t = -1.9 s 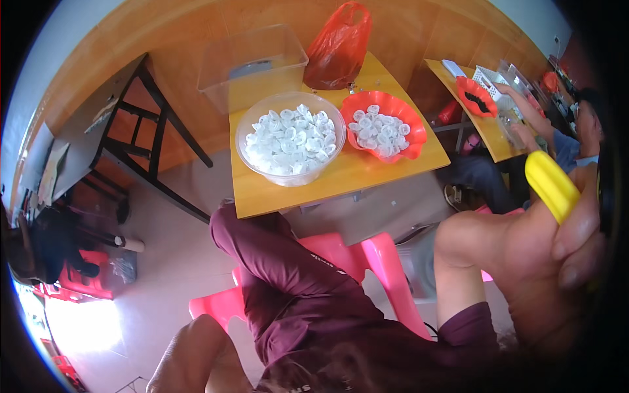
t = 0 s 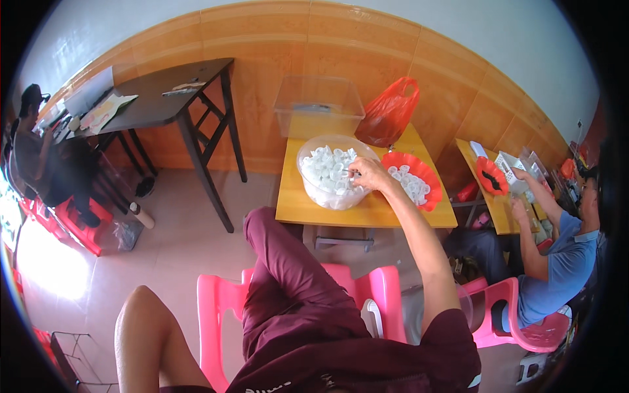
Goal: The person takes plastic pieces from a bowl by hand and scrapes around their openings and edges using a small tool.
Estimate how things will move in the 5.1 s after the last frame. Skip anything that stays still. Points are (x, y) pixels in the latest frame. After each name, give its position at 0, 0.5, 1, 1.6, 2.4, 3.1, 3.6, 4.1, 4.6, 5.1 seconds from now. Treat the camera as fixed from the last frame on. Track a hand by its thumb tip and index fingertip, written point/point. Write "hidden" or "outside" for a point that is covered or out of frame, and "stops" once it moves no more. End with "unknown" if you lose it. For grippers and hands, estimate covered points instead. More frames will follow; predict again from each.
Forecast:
small yellow-handled scraping tool: hidden hidden (388, 211) (377, 238) (365, 255) (365, 257) (363, 257) (360, 254) (361, 260) (359, 263)
round white plastic piece: hidden hidden (361, 205) (352, 241) (343, 241) (345, 244) (342, 245) stops
right hand: (356, 183)/(353, 176) (353, 179)/(353, 173) (367, 200)/(368, 198) (358, 235)/(358, 234) (357, 252)/(354, 237) (355, 252)/(348, 241) (351, 255)/(344, 243) (356, 254)/(352, 247) (352, 255)/(349, 250) (351, 259)/(351, 256)

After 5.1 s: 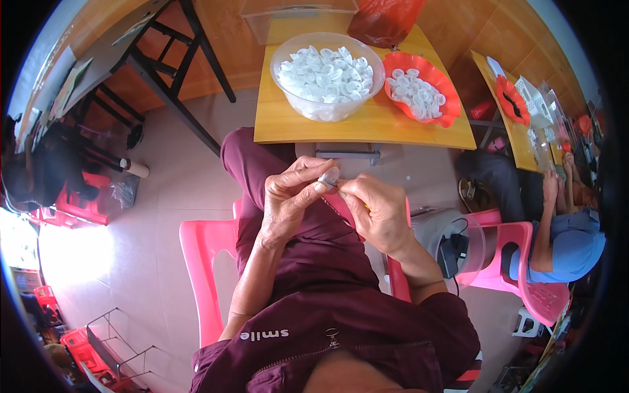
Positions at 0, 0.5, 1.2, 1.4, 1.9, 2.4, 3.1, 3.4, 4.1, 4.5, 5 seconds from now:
small yellow-handled scraping tool: (356, 198) (353, 191) (348, 194) (347, 194) (346, 192) (361, 194) (341, 183) (341, 183) (341, 185) (345, 178) (342, 176)
left hand: (328, 188)/(330, 163) (324, 180)/(328, 158) (320, 187)/(323, 160) (318, 186)/(322, 160) (322, 186)/(324, 162) (303, 169)/(322, 158) (321, 173)/(330, 161) (323, 173)/(330, 161) (322, 168)/(328, 154) (313, 173)/(325, 155) (317, 176)/(325, 155)

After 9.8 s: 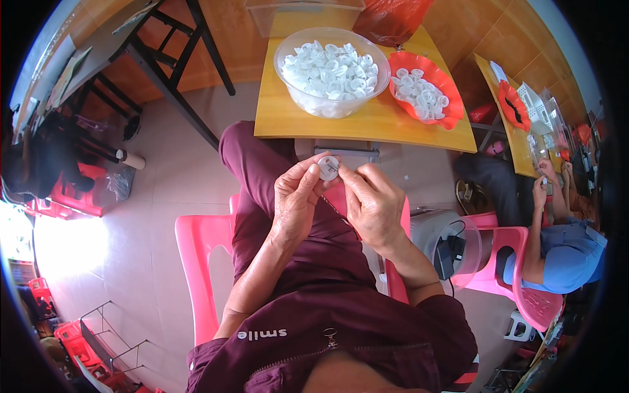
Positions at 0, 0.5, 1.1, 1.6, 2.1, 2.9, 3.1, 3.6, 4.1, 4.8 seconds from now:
small yellow-handled scraping tool: (341, 174) (368, 178) (369, 183) (365, 162) (336, 162) (324, 172) (323, 174) (361, 173) (373, 192) (380, 191)
round white plastic piece: (328, 168) (330, 171) (332, 175) (348, 138) hidden hidden hidden hidden hidden hidden
round white plastic piece: hidden hidden hidden hidden hidden hidden (349, 54) (331, 149) (342, 175) (348, 177)
left hand: (314, 165)/(327, 154) (312, 164)/(330, 156) (311, 166)/(338, 159) (337, 125)/(350, 122) (383, 58)/(378, 52) (349, 70)/(353, 66) (347, 63)/(352, 58) (326, 154)/(318, 128) (336, 182)/(338, 163) (338, 189)/(341, 157)
right hand: (349, 182)/(343, 166) (366, 176)/(360, 161) (365, 176)/(361, 163) (357, 153)/(355, 148) (339, 163)/(336, 161) (329, 173)/(327, 172) (328, 174)/(328, 176) (355, 154)/(348, 151) (352, 173)/(349, 166) (359, 177)/(359, 167)

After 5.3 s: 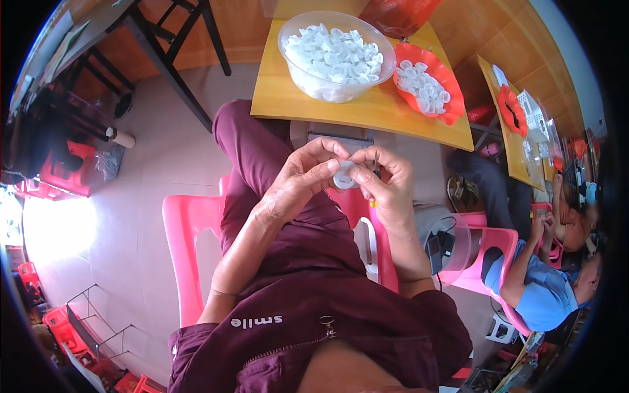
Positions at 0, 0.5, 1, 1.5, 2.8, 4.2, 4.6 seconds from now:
small yellow-handled scraping tool: (374, 182) (372, 180) (366, 183) (364, 183) (354, 179) (360, 181) (353, 172)
round white plastic piece: (345, 175) (340, 161) (336, 166) (336, 166) (332, 161) (330, 155) (329, 153)
left hand: (336, 164)/(344, 152) (330, 174)/(337, 145) (335, 186)/(337, 151) (334, 185)/(336, 151) (333, 178)/(331, 148) (333, 169)/(330, 144) (326, 166)/(325, 139)
right hand: (353, 169)/(351, 162) (358, 165)/(355, 161) (356, 178)/(352, 164) (353, 178)/(349, 163) (347, 182)/(338, 162) (350, 181)/(339, 160) (353, 176)/(346, 156)

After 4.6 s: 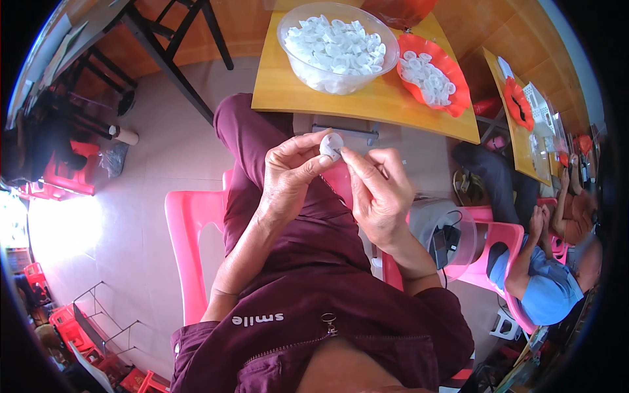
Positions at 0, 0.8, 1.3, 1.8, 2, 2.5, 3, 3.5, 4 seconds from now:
small yellow-handled scraping tool: (356, 165) (366, 171) (363, 168) (363, 166) (361, 165) (366, 164) stops
right hand: (356, 170)/(348, 149) (352, 169)/(341, 147) (350, 171)/(340, 144) (347, 171)/(337, 144) (347, 170)/(336, 142) (352, 164)/(345, 142) (348, 167)/(339, 143) (355, 166)/(350, 142) (351, 171)/(341, 146)

